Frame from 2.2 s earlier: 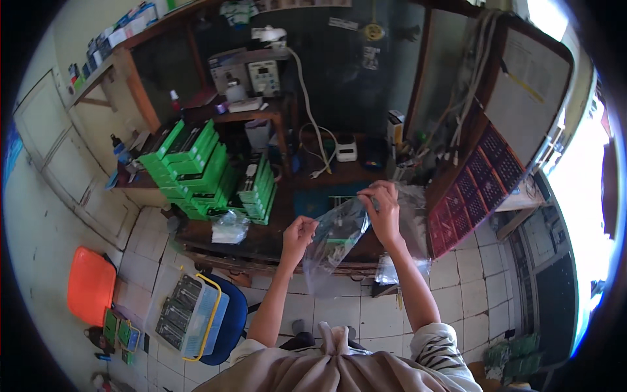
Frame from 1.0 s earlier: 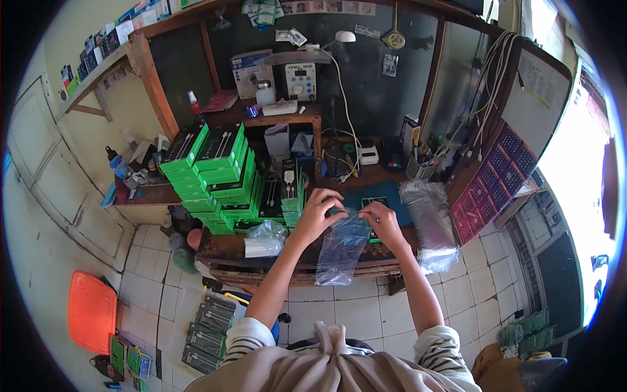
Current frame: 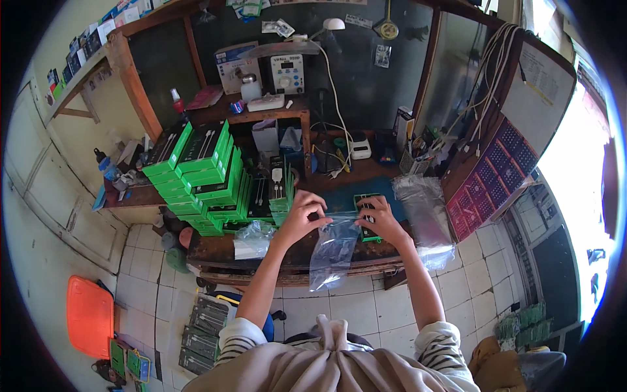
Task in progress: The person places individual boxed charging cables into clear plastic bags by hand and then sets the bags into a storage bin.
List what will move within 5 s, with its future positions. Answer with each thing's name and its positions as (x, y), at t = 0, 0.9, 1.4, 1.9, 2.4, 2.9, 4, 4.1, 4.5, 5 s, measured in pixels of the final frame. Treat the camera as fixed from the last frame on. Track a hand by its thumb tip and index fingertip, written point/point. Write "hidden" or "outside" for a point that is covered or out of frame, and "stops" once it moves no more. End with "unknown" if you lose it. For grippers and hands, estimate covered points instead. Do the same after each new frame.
clear plastic bag: (333, 253) (359, 237) (378, 233) (381, 229) (374, 231) (360, 234) (366, 247) (369, 247) (370, 247) (362, 245)
green and black cable box: (369, 218) (369, 218) (375, 216) (384, 185) (385, 174) (378, 165) (377, 187) (378, 189) (369, 191) (365, 182)
left hand: (330, 220)/(320, 216) (347, 212)/(345, 208) (365, 208)/(362, 205) (369, 205)/(366, 201) (366, 208)/(365, 202) (353, 209)/(352, 203) (352, 216)/(351, 211) (354, 217)/(354, 212) (359, 217)/(357, 211) (369, 205)/(348, 178)
right hand: (357, 226)/(360, 219) (392, 209)/(373, 207) (399, 223)/(379, 201) (405, 167)/(392, 169) (408, 165)/(398, 165) (385, 175)/(386, 167) (391, 205)/(391, 187) (392, 205)/(392, 187) (387, 208)/(391, 186) (380, 201)/(388, 170)

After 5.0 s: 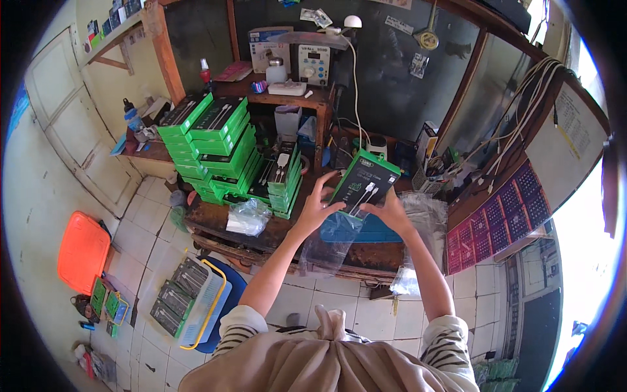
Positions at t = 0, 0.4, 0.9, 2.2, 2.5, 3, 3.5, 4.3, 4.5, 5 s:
clear plastic bag: (329, 244) (343, 241) (347, 238) (342, 235) (343, 233) (339, 235) (336, 232) (347, 211) (349, 209) (352, 198)
green and black cable box: (363, 185) (356, 178) (350, 200) (344, 213) (344, 214) (342, 216) (340, 212) (341, 234) (343, 235) (342, 223)
left hand: (346, 207)/(334, 175) (347, 205)/(330, 156) (341, 204)/(338, 172) (340, 200)/(336, 184) (337, 191)/(332, 177) (333, 211)/(333, 196) (330, 199)/(322, 191) (339, 180)/(324, 153) (346, 208)/(338, 180) (343, 185)/(338, 192)
right hand: (360, 206)/(378, 178) (365, 207)/(385, 163) (363, 204)/(370, 169) (359, 200)/(363, 194) (361, 196)/(362, 197) (353, 212)/(357, 200) (361, 199)/(367, 196) (375, 171)/(387, 169) (377, 173)/(388, 166) (368, 194)/(368, 197)

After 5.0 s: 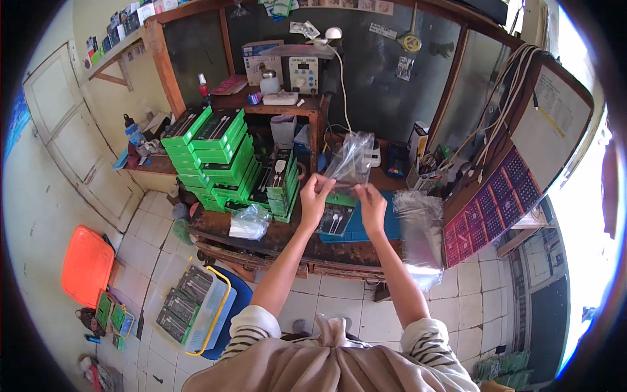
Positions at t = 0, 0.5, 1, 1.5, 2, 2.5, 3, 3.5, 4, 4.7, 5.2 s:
clear plastic bag: (344, 192) (341, 191) (335, 209) (340, 220) (333, 219) (203, 285) (192, 283) (196, 285) (196, 285) (189, 281) (189, 281)
green and black cable box: (336, 216) (338, 218) (335, 212) (340, 220) (333, 219) (203, 285) (192, 283) (196, 285) (196, 285) (189, 281) (189, 281)
left hand: (335, 181)/(330, 188) (322, 179)/(318, 180) (322, 185)/(311, 169) (336, 221)/(330, 205) (323, 244)/(309, 235) (181, 324)/(181, 324) (169, 315)/(158, 308) (181, 302)/(162, 281) (183, 303)/(168, 282) (185, 303)/(166, 288) (170, 192)/(149, 169)
right hand: (358, 188)/(359, 191) (359, 185)/(359, 192) (336, 202)/(339, 181) (352, 215)/(356, 205) (343, 220)/(343, 221) (184, 307)/(188, 296) (175, 286)/(177, 278) (185, 284)/(185, 274) (184, 286)/(176, 271) (178, 294)/(174, 288) (186, 180)/(180, 162)

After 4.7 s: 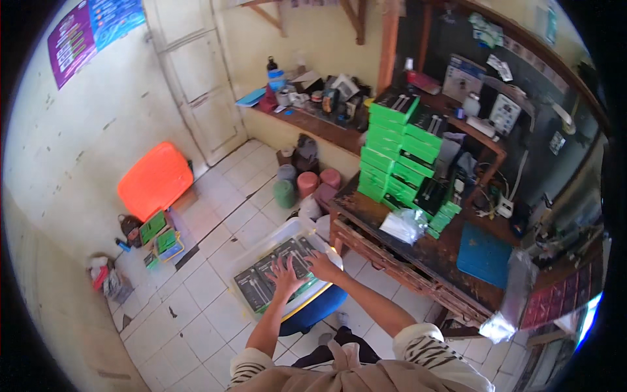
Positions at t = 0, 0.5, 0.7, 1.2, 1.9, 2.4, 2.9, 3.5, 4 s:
green and black cable box: (427, 122) (427, 122) (428, 125) (434, 124) (470, 228) (478, 255) stops
left hand: (310, 279)/(293, 255) (430, 172)/(427, 136) (441, 151)/(449, 125) (454, 145)/(463, 130) (479, 238)/(474, 217) (489, 264)/(489, 247) (527, 286)/(534, 272) (539, 284)/(539, 282) (543, 269)/(543, 267)
right hand: (311, 269)/(307, 260) (455, 170)/(461, 151) (452, 154)/(458, 130) (459, 147)/(466, 134) (482, 253)/(492, 243) (494, 271)/(502, 264) (529, 294)/(536, 291) (543, 292)/(545, 290) (545, 288)/(541, 288)

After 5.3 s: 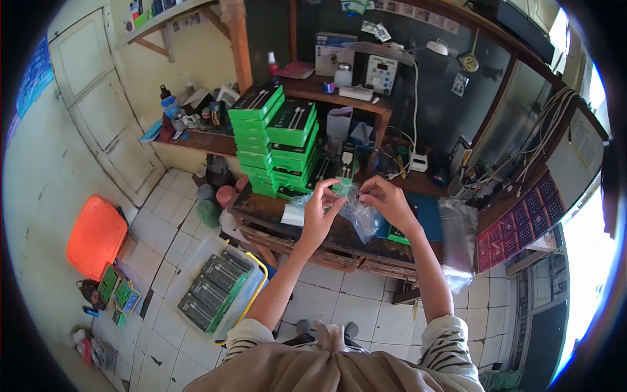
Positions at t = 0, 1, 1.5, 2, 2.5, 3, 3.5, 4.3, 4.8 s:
green and black cable box: (402, 227) (402, 227) (402, 227) (403, 220) (398, 213) (444, 174) (443, 151) (425, 172) (419, 174)
clear plastic bag: (360, 214) (309, 236) (367, 227) (397, 223) (388, 205) (395, 196) (406, 197) (395, 212) (394, 217)
left hand: (345, 200)/(339, 182) (299, 213)/(295, 212) (370, 196)/(364, 199) (397, 202)/(396, 197) (391, 180)/(390, 175) (400, 171)/(400, 166) (414, 176)/(415, 169) (398, 178)/(399, 172) (394, 183)/(395, 179)
right hand: (361, 200)/(365, 189) (325, 221)/(324, 215) (397, 203)/(400, 200) (413, 215)/(431, 207) (394, 218)/(417, 198) (452, 172)/(446, 170) (439, 162)/(441, 153) (433, 192)/(433, 177) (432, 195)/(432, 178)

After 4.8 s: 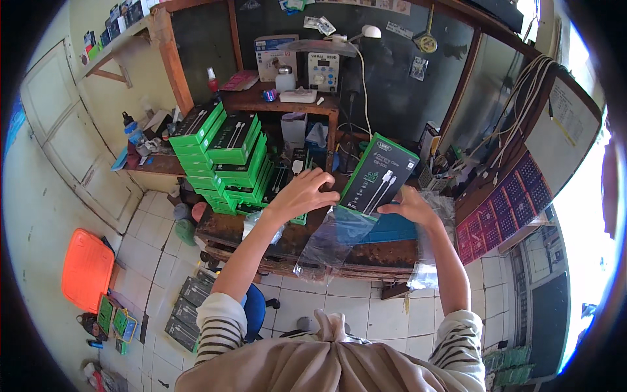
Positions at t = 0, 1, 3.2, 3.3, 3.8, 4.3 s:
green and black cable box: (378, 177) (370, 179) (353, 210) (352, 219) (351, 223) (341, 232)
clear plastic bag: (334, 242) (336, 242) (350, 239) (350, 243) (350, 246) (345, 248)
left hand: (332, 204)/(332, 199) (348, 206)/(336, 189) (347, 202)/(341, 193) (345, 210)/(338, 206) stops
right hand: (381, 211)/(382, 188) (369, 216)/(384, 180) (369, 208)/(371, 188) (365, 214)/(366, 202) (367, 213)/(370, 208) (377, 209)/(381, 204)

